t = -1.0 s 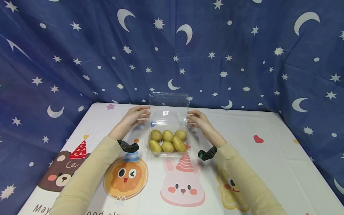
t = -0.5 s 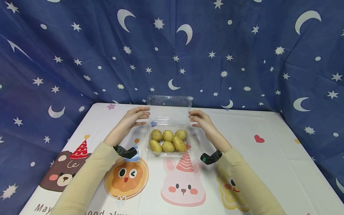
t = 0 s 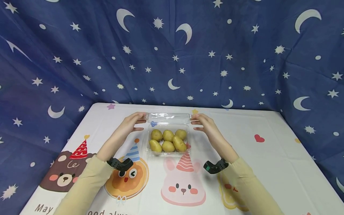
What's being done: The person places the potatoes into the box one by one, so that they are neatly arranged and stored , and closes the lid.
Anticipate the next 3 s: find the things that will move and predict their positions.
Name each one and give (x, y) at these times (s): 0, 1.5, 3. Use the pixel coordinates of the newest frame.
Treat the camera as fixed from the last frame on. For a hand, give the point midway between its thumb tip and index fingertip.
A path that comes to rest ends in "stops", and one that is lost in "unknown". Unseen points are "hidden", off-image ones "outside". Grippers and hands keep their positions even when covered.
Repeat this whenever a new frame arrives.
clear plastic clamshell box lid: (169, 118) (168, 137) (168, 138)
left hand: (145, 114) (145, 145) (147, 148)
right hand: (192, 116) (191, 143) (188, 145)

